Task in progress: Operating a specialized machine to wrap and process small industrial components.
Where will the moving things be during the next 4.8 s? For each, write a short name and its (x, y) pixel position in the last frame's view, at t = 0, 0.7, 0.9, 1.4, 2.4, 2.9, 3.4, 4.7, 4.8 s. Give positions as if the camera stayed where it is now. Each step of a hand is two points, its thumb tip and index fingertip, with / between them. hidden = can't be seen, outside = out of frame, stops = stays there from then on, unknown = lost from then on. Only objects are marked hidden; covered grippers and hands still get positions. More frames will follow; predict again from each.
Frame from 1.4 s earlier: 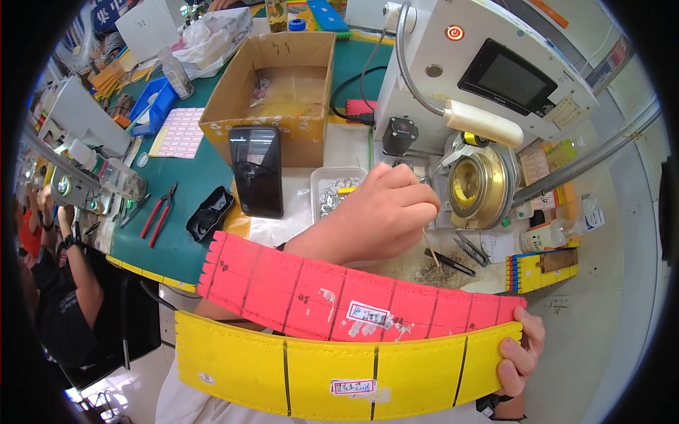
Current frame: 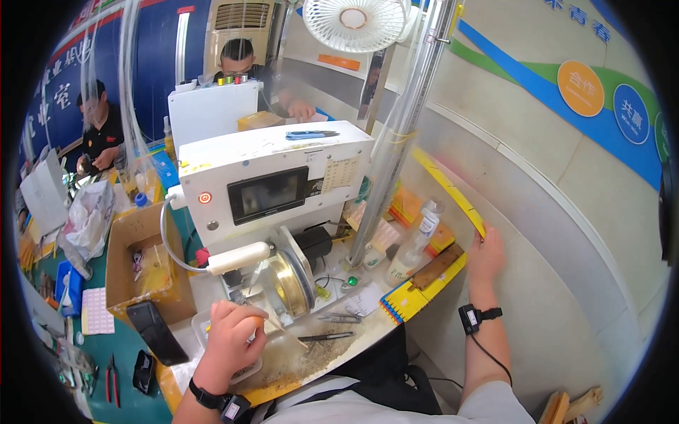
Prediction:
red and yellow plastic holder strips: (450, 192) (424, 213) (428, 218) (419, 219) stops
small glue bottle with needle tip: (343, 316) (343, 316) (343, 316) (343, 316) hidden hidden hidden (489, 252) (479, 261)
left hand: (259, 329)/(260, 328) (256, 330)/(259, 328) (256, 332)/(258, 330) (251, 331)/(255, 329) (256, 337)/(261, 332) (264, 338)/(260, 335) stops
right hand: (480, 233)/(487, 222) (457, 252)/(459, 236) (462, 258)/(464, 237) (428, 402)/(466, 402) (341, 290)/(342, 279) (344, 308)/(341, 301) (316, 345)/(312, 330) (495, 257)/(487, 232) (499, 275)/(486, 240)

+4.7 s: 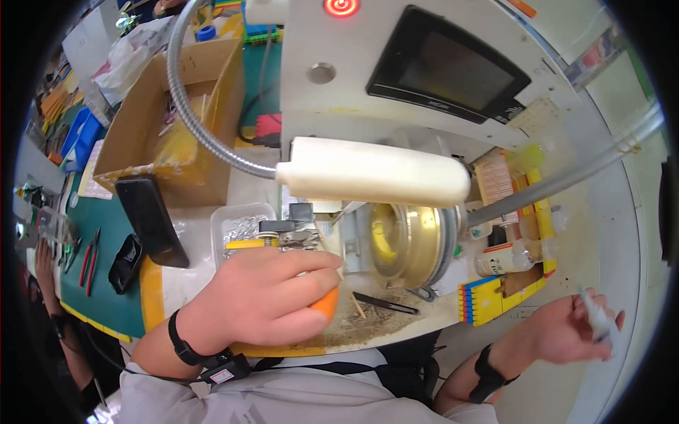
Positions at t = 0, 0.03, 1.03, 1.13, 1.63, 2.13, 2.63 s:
small glue bottle with needle tip: (599, 320) (594, 328) (408, 351) (407, 350) (401, 345) (515, 358) (598, 250)
left hand: (316, 296)/(312, 303) (317, 300)/(311, 306) (330, 319)/(319, 320) (329, 319)/(318, 321) (328, 324)/(319, 322) (335, 323)/(324, 321) (304, 307)/(313, 300)
right hand: (603, 332)/(609, 297) (600, 359)/(613, 313) (404, 382)/(445, 355) (403, 376)/(447, 352) (395, 385)/(452, 356) (504, 406)/(562, 356) (609, 248)/(604, 242)

